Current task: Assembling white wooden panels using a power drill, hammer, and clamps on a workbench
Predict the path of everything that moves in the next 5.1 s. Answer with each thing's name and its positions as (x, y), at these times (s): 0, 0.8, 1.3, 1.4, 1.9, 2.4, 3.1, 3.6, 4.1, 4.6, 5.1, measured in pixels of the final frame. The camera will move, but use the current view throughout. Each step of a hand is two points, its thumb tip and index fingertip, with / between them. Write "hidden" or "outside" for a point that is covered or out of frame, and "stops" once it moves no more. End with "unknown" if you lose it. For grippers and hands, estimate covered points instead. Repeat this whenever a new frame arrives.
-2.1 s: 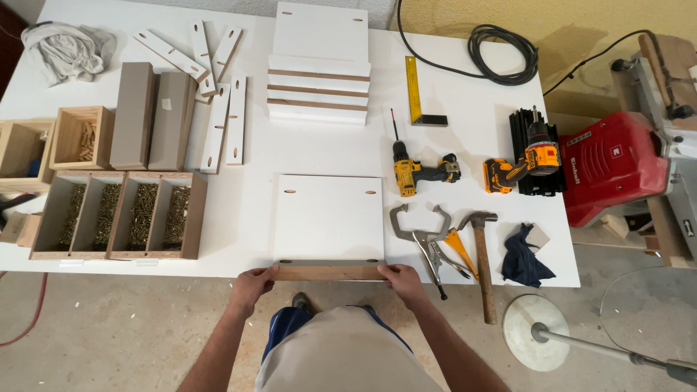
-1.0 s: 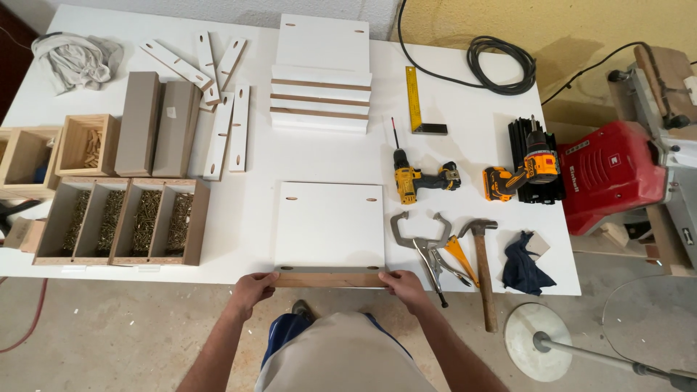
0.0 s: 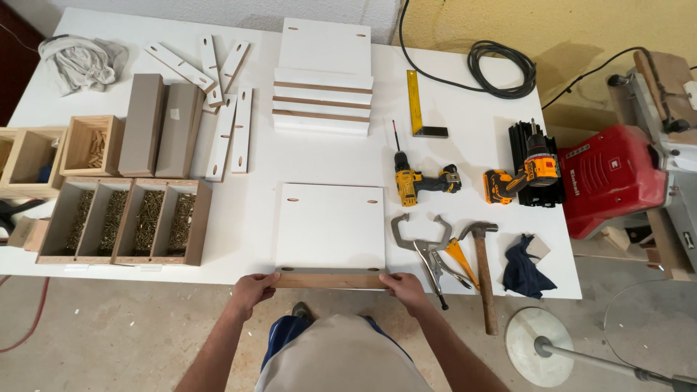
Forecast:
metal locking C-clamp: (427, 252) (427, 252) (427, 252) (427, 252) (427, 252) (427, 252) (429, 249) (443, 251) (389, 348) (357, 309) (356, 293)
left hand: (280, 273)/(270, 278) (281, 274)/(270, 278) (280, 274)/(271, 279) (280, 274)/(271, 279) (284, 298)/(270, 272) (277, 291)/(276, 271) (325, 298)/(330, 269) (323, 289)/(324, 270) stops
right hand: (378, 272)/(388, 278) (379, 274)/(389, 279) (380, 275)/(387, 280) (379, 274)/(387, 279) (379, 296)/(390, 267) (379, 292)/(383, 272) (430, 274)/(444, 260) (443, 277)/(449, 266) (389, 362)/(392, 375) (363, 329)/(366, 321) (364, 313)/(366, 307)

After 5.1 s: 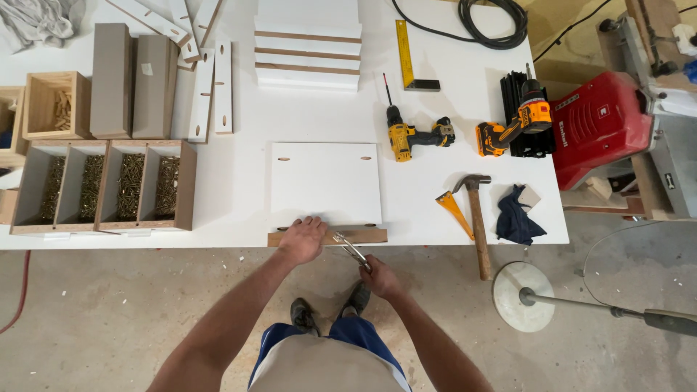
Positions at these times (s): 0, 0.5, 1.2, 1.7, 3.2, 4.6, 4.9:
claw hammer with wooden handle: (478, 219) (478, 219) (478, 219) (478, 219) (478, 219) (433, 268) (411, 278)
left hand: (320, 246)/(320, 233) (320, 246)/(321, 233) (320, 248)/(321, 232) (318, 248)/(320, 231) (277, 236)/(263, 239) stops
right hand: (360, 270)/(362, 264) (360, 268)/(365, 269) (359, 267)/(366, 269) (391, 237)/(393, 240) (375, 233)/(385, 235) (433, 249)/(424, 260) (409, 254)/(400, 269)

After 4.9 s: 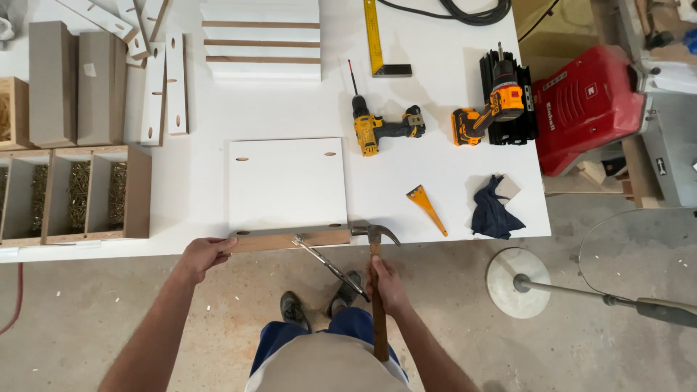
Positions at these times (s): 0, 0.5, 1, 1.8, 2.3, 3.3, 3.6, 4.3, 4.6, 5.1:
claw hammer with wooden handle: (377, 279) (376, 279) (373, 281) (375, 280) (397, 251) (404, 214) stops
left hand: (238, 238)/(225, 241) (239, 238)/(225, 243) (237, 239)/(224, 242) (237, 239)/(225, 243) (238, 238)/(226, 242) (238, 238)/(228, 241) (235, 240)/(224, 244) (244, 252)/(247, 235) stops
right hand: (375, 254)/(367, 269) (375, 253)/(365, 266) (372, 255)/(363, 269) (374, 256)/(363, 269) (390, 243)/(395, 236) (346, 230)/(350, 236) (346, 229)/(351, 233) (341, 247)/(342, 230) stops

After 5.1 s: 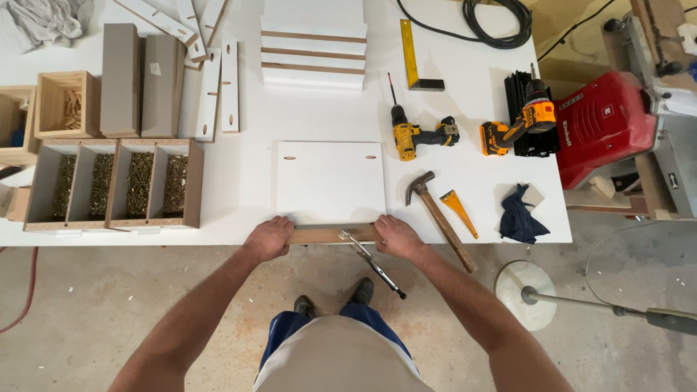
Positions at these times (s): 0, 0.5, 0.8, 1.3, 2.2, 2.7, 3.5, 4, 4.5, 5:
yellow cordless drill with long red bit: (411, 136) (411, 136) (411, 136) (411, 136) (406, 136) (453, 166) (355, 274) (364, 270) (391, 274) (405, 273)
small screw: hidden hidden hidden hidden hidden hidden hidden (221, 187) (263, 199) (280, 200)
left hand: (286, 248)/(287, 231) (286, 247)/(288, 230) (296, 242)/(296, 229) (325, 246)/(324, 232) (325, 243)/(306, 209) (133, 178)/(132, 176) (129, 172)/(130, 176) (212, 191)/(210, 187) (257, 200)/(248, 197) (274, 198)/(265, 197)
right hand: (377, 245)/(381, 231) (378, 244)/(380, 230) (370, 247)/(370, 230) (360, 244)/(359, 232) (415, 144)/(410, 119) (429, 174)/(440, 175) (370, 263)/(355, 262) (363, 265)/(355, 261) (363, 279)/(367, 281) (375, 278)/(378, 279)

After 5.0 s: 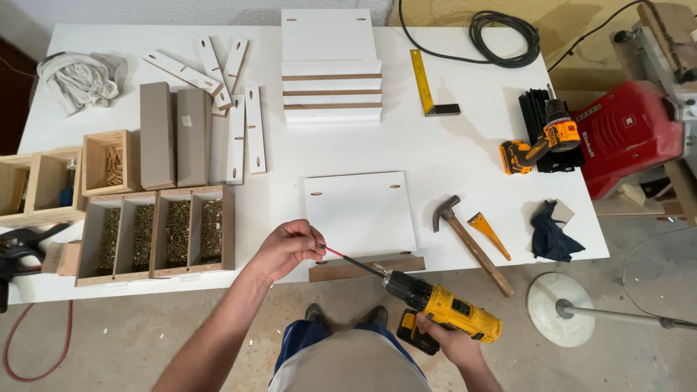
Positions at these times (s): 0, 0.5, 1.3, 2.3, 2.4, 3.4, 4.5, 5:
yellow cordless drill with long red bit: (451, 310) (466, 302) (392, 230) (382, 231) (378, 229) (381, 225) (385, 229) (386, 228)
small screw: (321, 246) (340, 241) (368, 258) hidden hidden hidden hidden hidden
left hand: (315, 245)/(308, 245) (339, 243)/(336, 239) (359, 256)/(370, 255) (358, 268)/(359, 261) stops
right hand: (419, 316)/(422, 316) (439, 315)/(443, 318) (394, 251)/(414, 265) (384, 253)/(401, 259) (380, 250)/(395, 254) (382, 241)/(399, 249) (388, 239)/(403, 248) (386, 236)/(403, 243)

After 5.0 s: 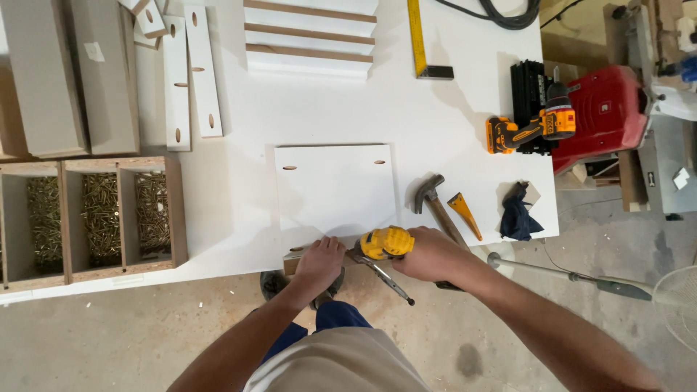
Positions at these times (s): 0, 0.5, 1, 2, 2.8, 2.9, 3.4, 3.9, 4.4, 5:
brown wooden strip: (345, 260) (349, 259) (349, 258) (349, 260) (350, 258) (349, 259) (350, 258) (361, 273) (284, 228) (221, 192)
metal locking C-clamp: (382, 275) (382, 275) (382, 275) (384, 278) (370, 267) (367, 270) (473, 258) (475, 204) (469, 203) (487, 217)
yellow cordless drill with long red bit: (389, 243) (400, 237) (471, 164) (461, 150) stops
left hand: (337, 256)/(336, 251) (337, 260)/(336, 251) (338, 263)/(335, 252) (343, 267)/(338, 243) (344, 269)/(340, 241) (346, 268)/(340, 245) (342, 268)/(342, 246) (348, 274)/(368, 265) (282, 265)/(275, 252) (229, 218)/(213, 205)
right hand: (388, 251)/(405, 258) (405, 255)/(416, 243) (471, 177)/(479, 150) (421, 303)/(401, 290) (382, 283)/(377, 278) (383, 288)/(374, 278) (470, 283)/(475, 273) (468, 216)/(484, 217) (463, 216)/(482, 215) (426, 230)/(421, 220)

